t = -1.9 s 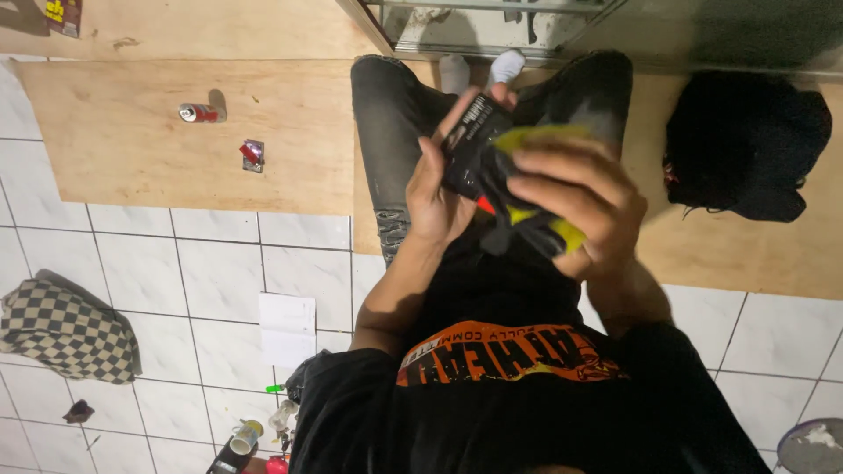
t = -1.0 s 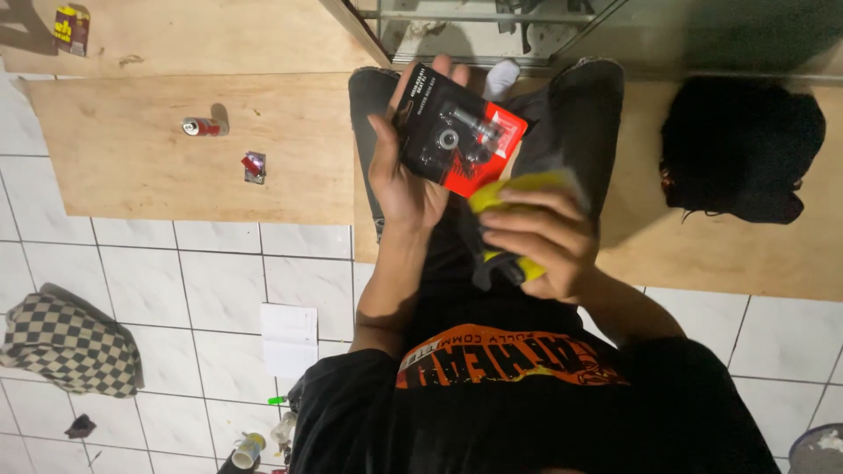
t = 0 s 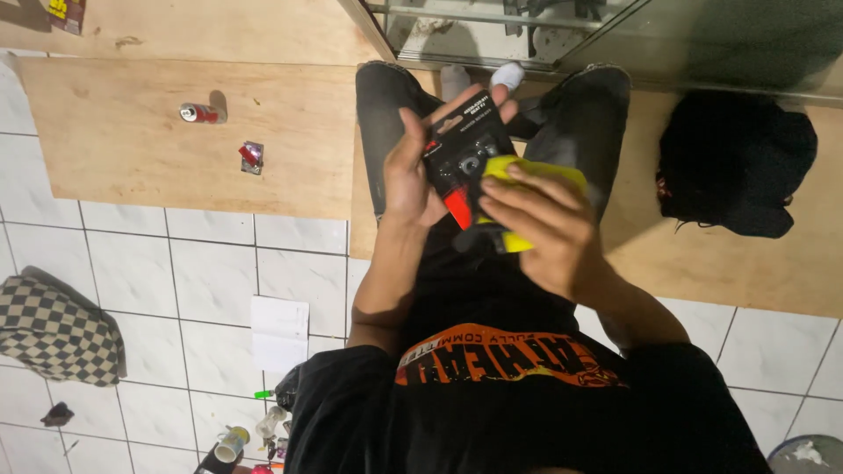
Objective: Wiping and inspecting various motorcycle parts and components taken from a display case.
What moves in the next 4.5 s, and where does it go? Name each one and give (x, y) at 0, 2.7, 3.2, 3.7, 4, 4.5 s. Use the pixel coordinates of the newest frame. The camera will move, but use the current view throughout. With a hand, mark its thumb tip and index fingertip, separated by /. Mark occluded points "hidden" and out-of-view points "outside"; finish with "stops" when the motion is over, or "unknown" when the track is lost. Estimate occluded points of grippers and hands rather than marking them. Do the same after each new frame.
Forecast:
yellow and dark gray cloth: (524, 200) (508, 99) (531, 95) (537, 105) (575, 113) (560, 115)
small clear parts bag: hidden hidden hidden hidden (467, 147) (480, 160)
right hand: (514, 213)/(490, 194) (520, 106)/(511, 85) (538, 92)/(536, 74) (545, 102)/(545, 82) (579, 114)/(589, 91) (531, 147)/(531, 135)

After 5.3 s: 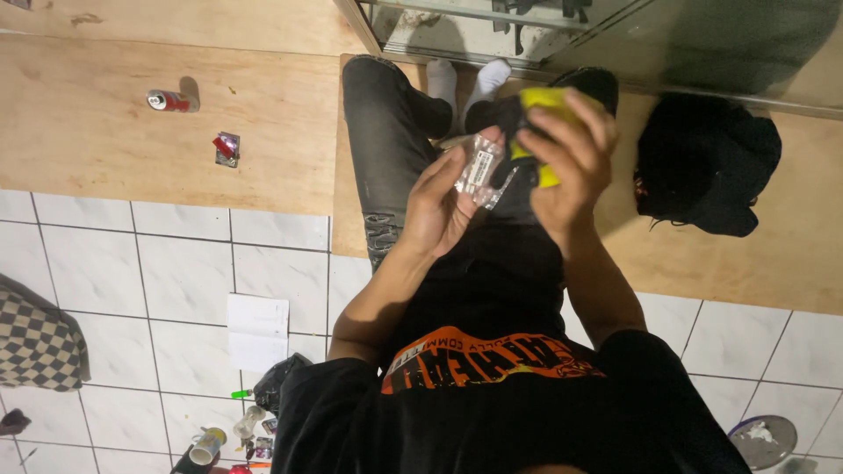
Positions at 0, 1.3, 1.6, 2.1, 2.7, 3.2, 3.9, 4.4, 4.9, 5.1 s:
yellow and dark gray cloth: (540, 132) (537, 132) (514, 158) (492, 225) (527, 164) (560, 188) (504, 168) (509, 174) (516, 176) (521, 180)
small clear parts bag: (482, 169) (483, 176) (466, 179) (464, 154) (475, 144) (454, 150) (457, 144) (458, 172) (458, 164) (440, 135)
left hand: (453, 149)/(487, 134) (446, 155)/(483, 147) (440, 152)/(484, 141) (442, 142)/(459, 101) (438, 137)/(484, 106) (446, 145)/(460, 148) (430, 132)/(461, 103) (447, 151)/(486, 135) (441, 136)/(474, 126) (416, 117)/(445, 92)
right hand: (515, 154)/(512, 145) (504, 157)/(507, 147) (495, 182)/(488, 173) (505, 236)/(486, 212) (504, 188)/(498, 168) (576, 212)/(549, 182) (503, 191)/(476, 175) (495, 197)/(484, 189) (497, 204)/(485, 188) (514, 191)/(507, 181)

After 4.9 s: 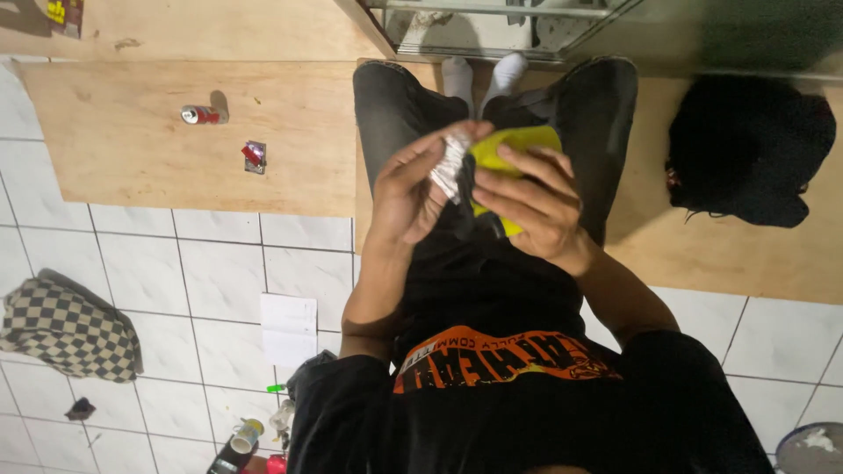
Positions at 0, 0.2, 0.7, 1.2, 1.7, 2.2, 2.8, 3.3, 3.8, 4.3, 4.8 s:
yellow and dark gray cloth: (510, 174) (516, 178) (510, 181) (492, 183) (505, 208) (508, 190) (503, 190) (510, 229) (511, 217) (538, 141) (528, 152)
small clear parts bag: (450, 165) (431, 137) (443, 122) (457, 142) (468, 179) (468, 193) (455, 172) (464, 180) (472, 166) (456, 166) (457, 161)
left hand: (432, 139)/(464, 125) (405, 121)/(434, 94) (415, 121)/(437, 83) (417, 130)/(469, 97) (443, 153)/(468, 118) (463, 198)/(478, 138) (455, 171)/(437, 106) (448, 168)/(427, 107) (460, 170)/(465, 127) (435, 153)/(477, 127) (426, 148)/(472, 132)
right hand: (492, 203)/(479, 188) (509, 189)/(501, 179) (509, 193)/(492, 170) (509, 207)/(477, 187) (506, 221)/(489, 205) (513, 231)/(504, 196) (497, 221)/(488, 200) (532, 219)/(506, 209) (517, 205)/(497, 193) (524, 171)/(516, 154) (506, 175)/(496, 161)

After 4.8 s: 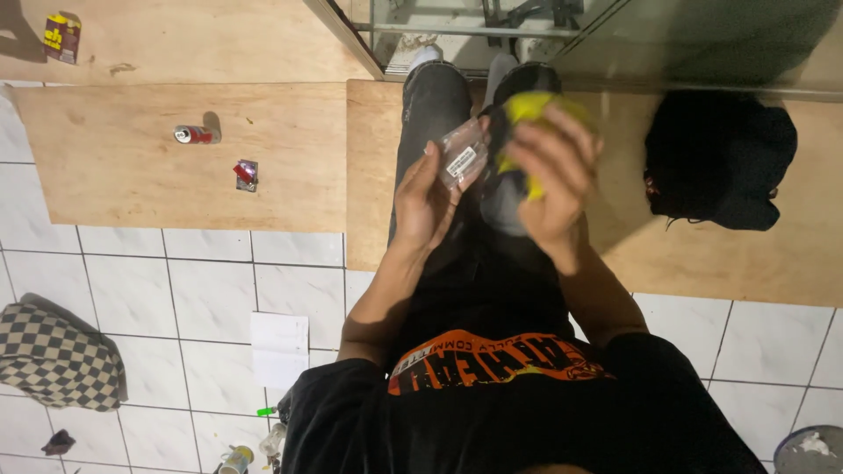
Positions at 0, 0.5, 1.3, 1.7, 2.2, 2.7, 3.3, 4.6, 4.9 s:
yellow and dark gray cloth: (532, 142) (535, 148) (496, 219) (501, 179) (491, 203) (519, 224) (489, 209) (492, 160) (515, 162)
small clear parts bag: (462, 155) (469, 155) (460, 144) (473, 135) (455, 140) (482, 192) (452, 134) hidden (447, 143)
left hand: (432, 143)/(476, 128) (444, 146)/(476, 122) (434, 138)/(461, 102) (418, 139)/(476, 111) (431, 137)/(465, 110) (450, 197)/(475, 134) (423, 138)/(443, 108) (437, 138)/(466, 125) (418, 134)/(451, 119)
right hand: (510, 165)/(502, 151) (502, 161)/(511, 149) (511, 218)/(487, 202) (492, 209)/(466, 195) (504, 221)/(478, 203) (528, 207)/(505, 201) (511, 227)/(488, 211) (473, 205)/(466, 196) (494, 230)/(488, 198)

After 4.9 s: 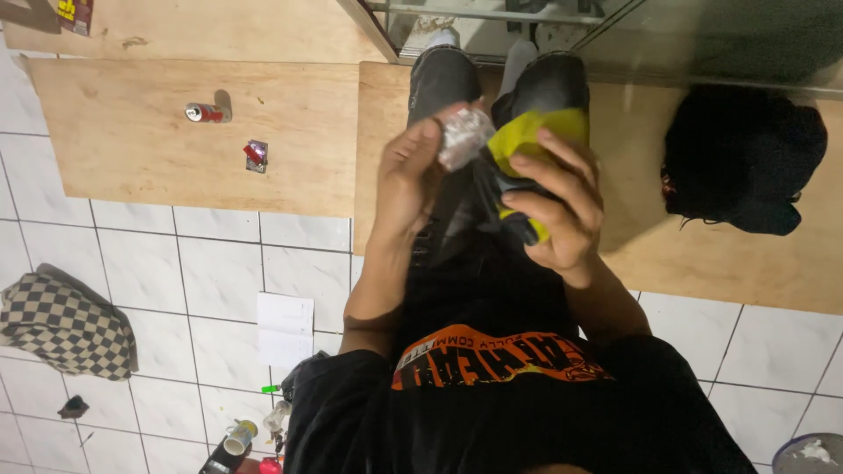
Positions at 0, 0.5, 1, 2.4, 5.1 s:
yellow and dark gray cloth: (533, 161) (533, 157) (509, 155) (550, 162) (504, 90)
small clear parts bag: (464, 137) (476, 164) (476, 123) (476, 149) hidden
left hand: (435, 126)/(470, 112) (460, 152)/(486, 144) (444, 129)/(475, 113) (454, 145)/(473, 121) outside
right hand: (508, 229)/(503, 196) (516, 192)/(516, 179) (489, 208)/(481, 191) (558, 150)/(569, 124) (517, 70)/(519, 60)

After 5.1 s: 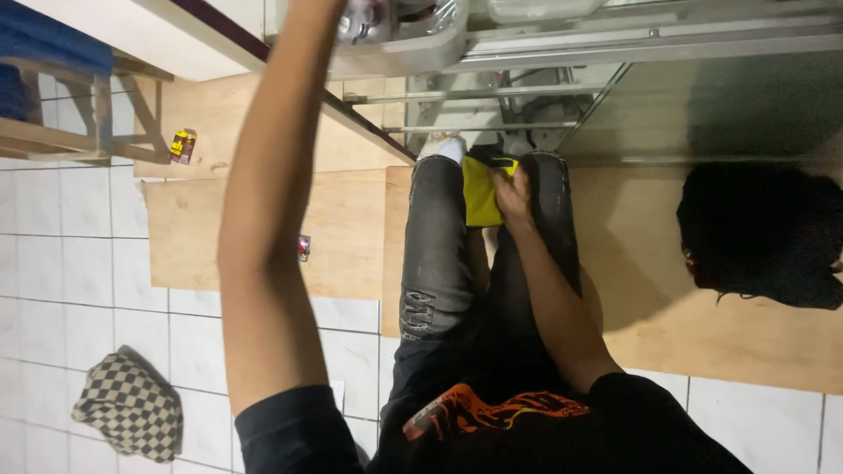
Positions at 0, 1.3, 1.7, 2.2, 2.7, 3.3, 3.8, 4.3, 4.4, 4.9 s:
yellow and dark gray cloth: (486, 186) (489, 187) (549, 183) (443, 300) (437, 292) (440, 280) (473, 309) (443, 232) (447, 260) (426, 260)
clear bag with green ring gasket: hidden hidden (410, 192) (421, 210) (423, 219) (425, 218) (413, 220) (429, 210) (413, 208) (416, 207)
left hand: (342, 22)/(341, 34) (358, 17)/(352, 26) (377, 198)/(400, 166) (380, 211)/(417, 189) (367, 215)/(422, 193) (379, 212)/(426, 192) (396, 223)/(406, 196) (397, 211)/(433, 195) (376, 206)/(410, 186) (381, 209)/(419, 193)
right hand: (493, 170)/(496, 163) (495, 171)/(497, 162) (554, 187)/(559, 158) (449, 310)/(442, 285) (452, 331)/(428, 297) (461, 306)/(436, 280) (480, 288)/(481, 263) (423, 282)/(428, 260) (445, 297)/(436, 282) (423, 297)/(415, 279)

